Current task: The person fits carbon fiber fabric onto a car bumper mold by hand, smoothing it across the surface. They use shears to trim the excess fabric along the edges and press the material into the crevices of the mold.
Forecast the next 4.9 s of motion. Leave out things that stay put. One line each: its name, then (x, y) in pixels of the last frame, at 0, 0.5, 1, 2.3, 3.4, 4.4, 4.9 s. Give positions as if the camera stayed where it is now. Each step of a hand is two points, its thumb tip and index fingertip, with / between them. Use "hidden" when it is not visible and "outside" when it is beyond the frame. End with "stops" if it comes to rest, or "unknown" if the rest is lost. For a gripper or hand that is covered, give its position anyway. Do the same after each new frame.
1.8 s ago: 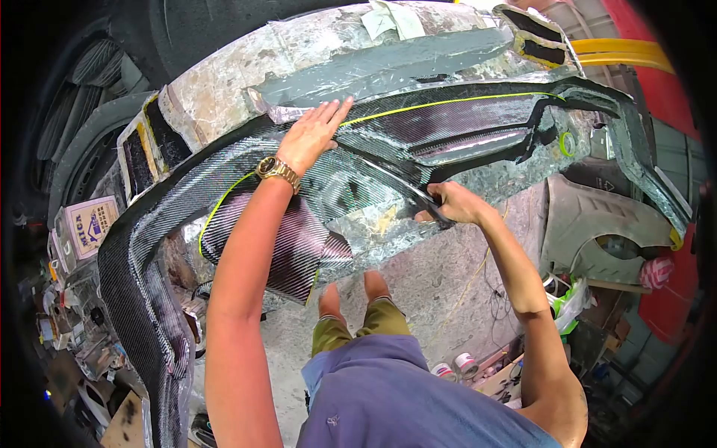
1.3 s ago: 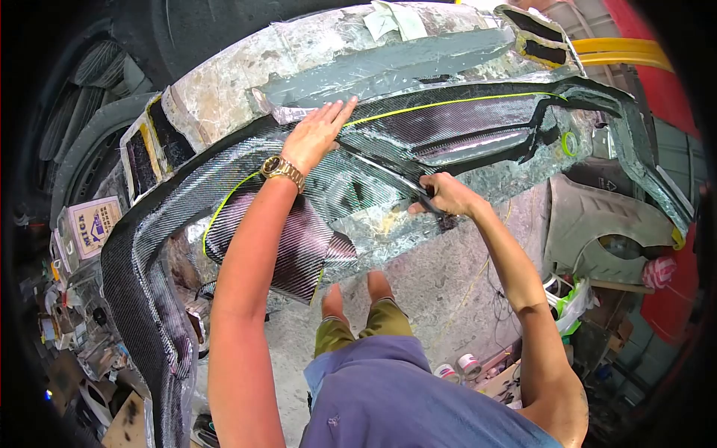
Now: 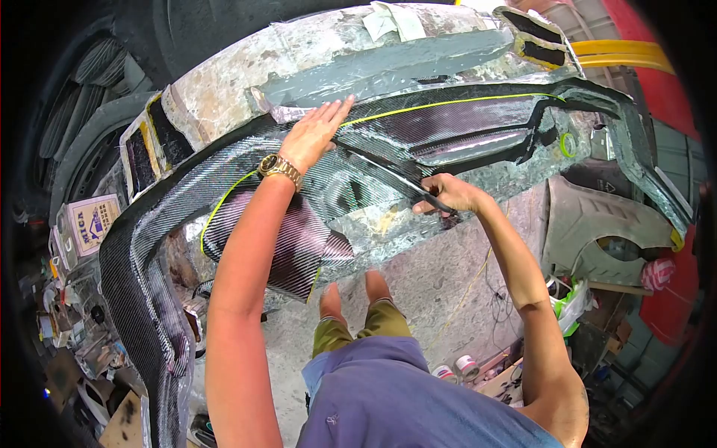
black-handled shears: (406, 183) (399, 180) (400, 183) (408, 212) stops
carbon fiber sheet with yellow-green edge: (356, 171) (353, 172) (354, 172) (338, 182) (376, 178) (366, 178) (357, 174)
left hand: (331, 145)/(353, 97) (328, 144)/(352, 96) (328, 144)/(351, 96) (219, 232)/(218, 233) (422, 260)/(414, 255) (373, 261)/(368, 263) (228, 245)/(225, 257)
right hand: (414, 211)/(437, 205) (405, 206)/(428, 198) (406, 209)/(428, 201) (332, 146)/(323, 118) (349, 117)/(328, 112) (348, 133)/(337, 116) (398, 222)/(399, 206)

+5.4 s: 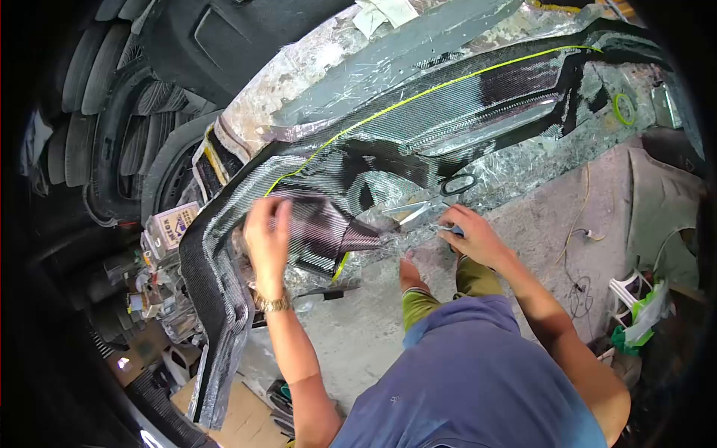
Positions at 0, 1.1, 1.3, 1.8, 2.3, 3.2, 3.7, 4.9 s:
carbon fiber sheet with yellow-green edge: (370, 174) (369, 171) (365, 178) (369, 175) (369, 175) (369, 175) (364, 178) (325, 175)
left hand: (287, 205)/(280, 202) (334, 160)/(318, 153) (332, 160)/(319, 154) (266, 261)/(265, 263) (395, 392)/(414, 387) (384, 213)/(371, 201) (388, 210)/(381, 210) (335, 209)/(338, 201)
right hand: (441, 235)/(442, 223) (350, 253)/(356, 248) (383, 264)/(390, 261) (428, 288)/(439, 285) (461, 220)/(451, 197) (496, 184)/(480, 167) (338, 155)/(324, 127) (344, 151)/(324, 125)

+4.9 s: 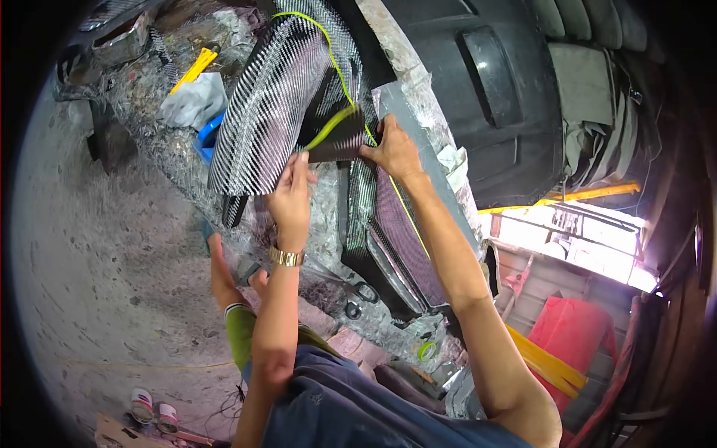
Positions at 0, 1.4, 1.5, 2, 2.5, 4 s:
carbon fiber sheet with yellow-green edge: (330, 132) (349, 147) (341, 171) (341, 173) (343, 179) (337, 179)
left hand: (303, 157)/(305, 157) (308, 168)/(302, 161) (307, 194)/(303, 187) (307, 191)/(312, 183) (348, 130)/(362, 114) (348, 124)/(341, 112)

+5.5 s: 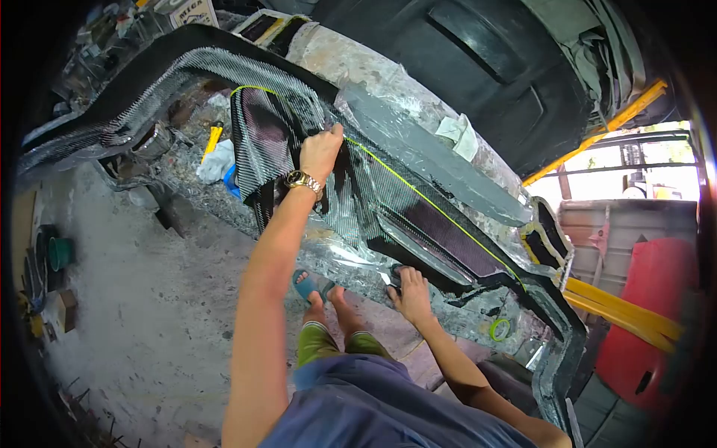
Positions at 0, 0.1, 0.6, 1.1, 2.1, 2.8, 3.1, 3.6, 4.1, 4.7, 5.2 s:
black-handled shears: (374, 268) (374, 268) (388, 281) (395, 225) (371, 190) (364, 189) (359, 191) (362, 184) (367, 181) stops
carbon fiber sheet with yellow-green edge: (350, 193) (353, 193) (349, 190) (343, 183) (333, 175) (328, 174) stops
left hand: (331, 137)/(331, 135) (332, 137)/(332, 136) (331, 150)/(330, 137) (327, 148)/(331, 137) (318, 159)/(321, 149) (315, 138)/(317, 131) (314, 139)/(317, 132) (309, 141)/(316, 132) (313, 135)/(322, 132) stops
right hand: (390, 289)/(397, 273) (395, 293)/(404, 275) (409, 307)/(407, 289) (399, 259)/(410, 260) (369, 201)/(392, 217) (358, 195)/(383, 217) (350, 196)/(378, 220) (357, 196)/(382, 210) (371, 200)/(387, 203) stops

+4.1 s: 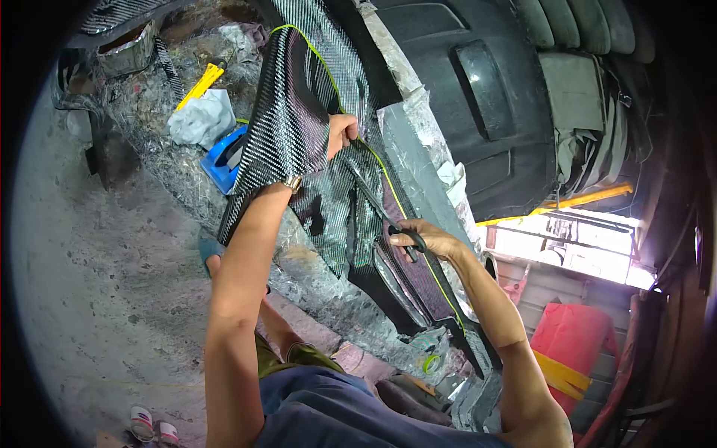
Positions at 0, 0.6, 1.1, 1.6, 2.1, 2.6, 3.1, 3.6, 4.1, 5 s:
black-handled shears: (383, 213) (380, 211) (381, 209) (381, 208) (379, 206) (375, 200) (390, 234) (342, 287) stops
carbon fiber sheet with yellow-green edge: (347, 193) (345, 192) (345, 189) (348, 190) (346, 185) (342, 186) (351, 192) (384, 189) (400, 218) (364, 197)
left hand: (339, 134)/(350, 135) (340, 130)/(349, 136) (340, 131)/(351, 135) (353, 127)/(357, 125) (352, 125)/(355, 112) (352, 125)/(355, 112) (349, 125)/(355, 111) (402, 238)/(400, 233) (377, 159)/(383, 148) (355, 153)/(401, 146)
right hand: (390, 239)/(395, 242) (382, 233)/(397, 240) (383, 235)/(396, 241) (387, 228)/(397, 240) (381, 227)/(391, 233) (372, 223)/(391, 228) (397, 272)/(402, 258) (337, 326)/(355, 305) (387, 258)/(402, 247) unknown

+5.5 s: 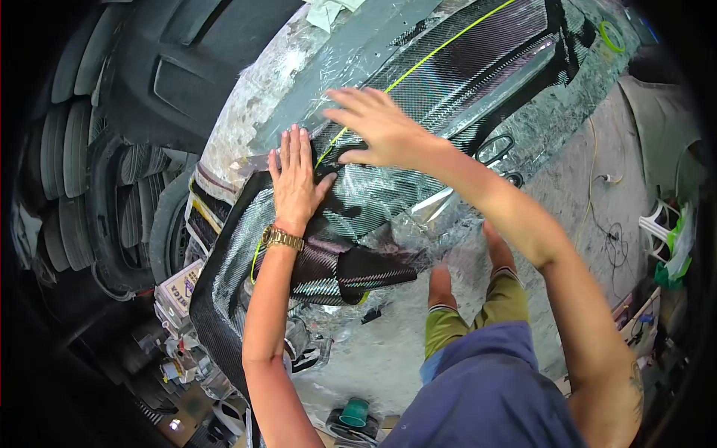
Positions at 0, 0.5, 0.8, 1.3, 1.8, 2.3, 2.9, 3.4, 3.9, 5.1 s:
carbon fiber sheet with yellow-green edge: (370, 177) (400, 172) (400, 172) (381, 199) (362, 189) (363, 185) (368, 171) (371, 173) (374, 177) (382, 160)
left hand: (331, 174)/(302, 130) (292, 191)/(268, 151) (287, 349)/(270, 337) (306, 278)/(291, 268) (306, 210)/(287, 206) (302, 209)/(292, 212) (307, 201)/(293, 200) (322, 177)/(308, 172) (338, 166)/(316, 153) (338, 162)/(322, 145)
right hand: (345, 157)/(325, 108) outside unknown

